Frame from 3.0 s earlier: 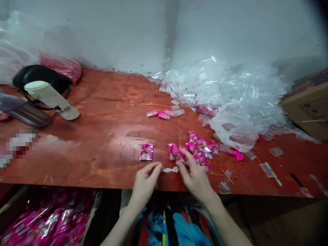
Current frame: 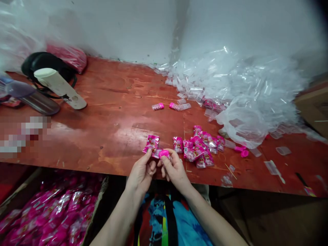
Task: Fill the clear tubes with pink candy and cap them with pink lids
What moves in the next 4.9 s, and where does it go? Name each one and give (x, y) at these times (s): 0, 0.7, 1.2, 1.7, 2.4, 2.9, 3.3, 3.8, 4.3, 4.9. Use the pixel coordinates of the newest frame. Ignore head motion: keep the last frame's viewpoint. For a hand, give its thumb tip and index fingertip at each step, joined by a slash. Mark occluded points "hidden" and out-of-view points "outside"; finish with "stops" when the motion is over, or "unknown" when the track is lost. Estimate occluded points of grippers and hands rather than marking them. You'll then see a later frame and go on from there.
pink candy pouch: (151, 152) (151, 155) (150, 151) (154, 149) (154, 149) (164, 153) (173, 153) stops
pink candy pouch: (153, 141) (153, 141) (153, 141) (153, 141) (153, 141) (153, 141) (151, 139) (144, 139) (136, 147) (150, 155)
clear candy tube with pink lid: (158, 107) (158, 107) (158, 107) (158, 107) (158, 107) (158, 107) (158, 107) (154, 108) (158, 140) (161, 152)
left hand: (154, 150)/(154, 161) (161, 155)/(161, 168) (162, 157)/(165, 165) (161, 154)/(163, 166) (162, 157)/(164, 167) (174, 159)/(173, 171) (149, 152)/(156, 141) (145, 150)/(147, 143) (143, 152)/(140, 154) (151, 159)/(152, 165)
right hand: (163, 156)/(162, 153) (167, 164)/(164, 150) (165, 161)/(160, 150) (162, 163)/(161, 149) (166, 161)/(163, 151) (174, 157)/(171, 148) (166, 117)/(165, 116) (153, 115)/(152, 113) (157, 145)/(154, 133) (154, 159)/(156, 147)

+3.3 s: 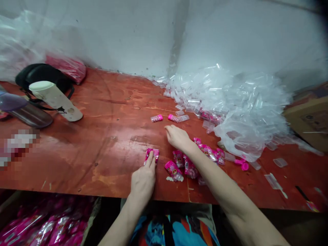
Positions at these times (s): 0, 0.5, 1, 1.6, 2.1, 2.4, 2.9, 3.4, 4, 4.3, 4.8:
pink candy pouch: (152, 155) (145, 156) (138, 167) (153, 175) (148, 177) (151, 183) (147, 178) (152, 177) (154, 174) (153, 171) (153, 170)
clear candy tube with pink lid: (157, 118) (154, 120) (160, 159) (163, 171) (166, 173) (163, 174) (162, 187) (165, 179) (168, 183) stops
left hand: (149, 169)/(156, 155) (145, 167)/(147, 160) (144, 171)/(140, 173) (153, 179)/(153, 185) (147, 176)/(146, 182) (152, 178)/(150, 184) (149, 174)/(146, 180) (154, 175)/(154, 183) (165, 174)/(168, 193) (164, 177)/(166, 194) (164, 177)/(169, 193)
right hand: (167, 131)/(165, 129) (153, 127)/(152, 125) (161, 164)/(156, 149) (156, 179)/(158, 164) (159, 177)/(161, 167) (155, 179)/(158, 168) (161, 186)/(159, 172) (162, 183)/(165, 171) (172, 186)/(169, 171) (175, 186)/(169, 169) (170, 181)/(165, 168)

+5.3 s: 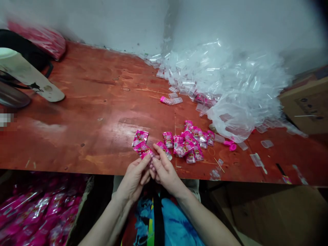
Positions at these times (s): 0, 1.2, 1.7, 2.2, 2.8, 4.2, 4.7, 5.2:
pink candy pouch: (143, 150) (146, 151) (147, 155) (159, 148) (165, 142) stops
pink candy pouch: (140, 137) (140, 137) (140, 137) (140, 137) (139, 137) (117, 150) (93, 142) (132, 148)
clear candy tube with pink lid: (166, 100) (166, 100) (166, 100) (164, 100) (162, 99) (131, 155) (127, 164) (148, 142)
left hand: (150, 155)/(154, 165) (152, 155)/(151, 166) (151, 159)/(152, 170) (148, 152)/(152, 151) (134, 148)/(143, 138) (112, 151)/(116, 156) (97, 147)/(101, 156) (133, 151)/(132, 161)
right hand: (154, 160)/(153, 146) (150, 168)/(150, 151) (154, 163)/(153, 153) (160, 158)/(159, 146) (164, 99)/(164, 99) (134, 157)/(132, 149) (126, 165)/(121, 157) (136, 148)/(141, 140)

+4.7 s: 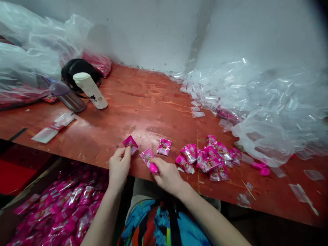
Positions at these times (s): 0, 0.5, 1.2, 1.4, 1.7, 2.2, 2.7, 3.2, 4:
pink candy pouch: (131, 144) (162, 154) (163, 156) (166, 157) (166, 158) (169, 160) (169, 159) (171, 165) (247, 159)
clear candy tube with pink lid: (154, 168) (177, 150) (180, 163) (179, 167) (180, 167) (181, 169) (182, 170) hidden hidden
left hand: (134, 148)/(135, 157) (163, 157)/(160, 166) (164, 155)/(160, 167) (165, 157)/(162, 170) (166, 159)/(163, 173) (178, 166)/(175, 182) (179, 167)/(176, 181) (180, 174)/(180, 188) unknown
right hand: (154, 169)/(150, 160) (166, 154)/(169, 147) (175, 166)/(177, 163) (174, 168)/(174, 161) (175, 169)/(176, 159) (174, 172)/(175, 156) (182, 175)/(178, 161) (180, 169)/(175, 160) (242, 166)/(235, 155)

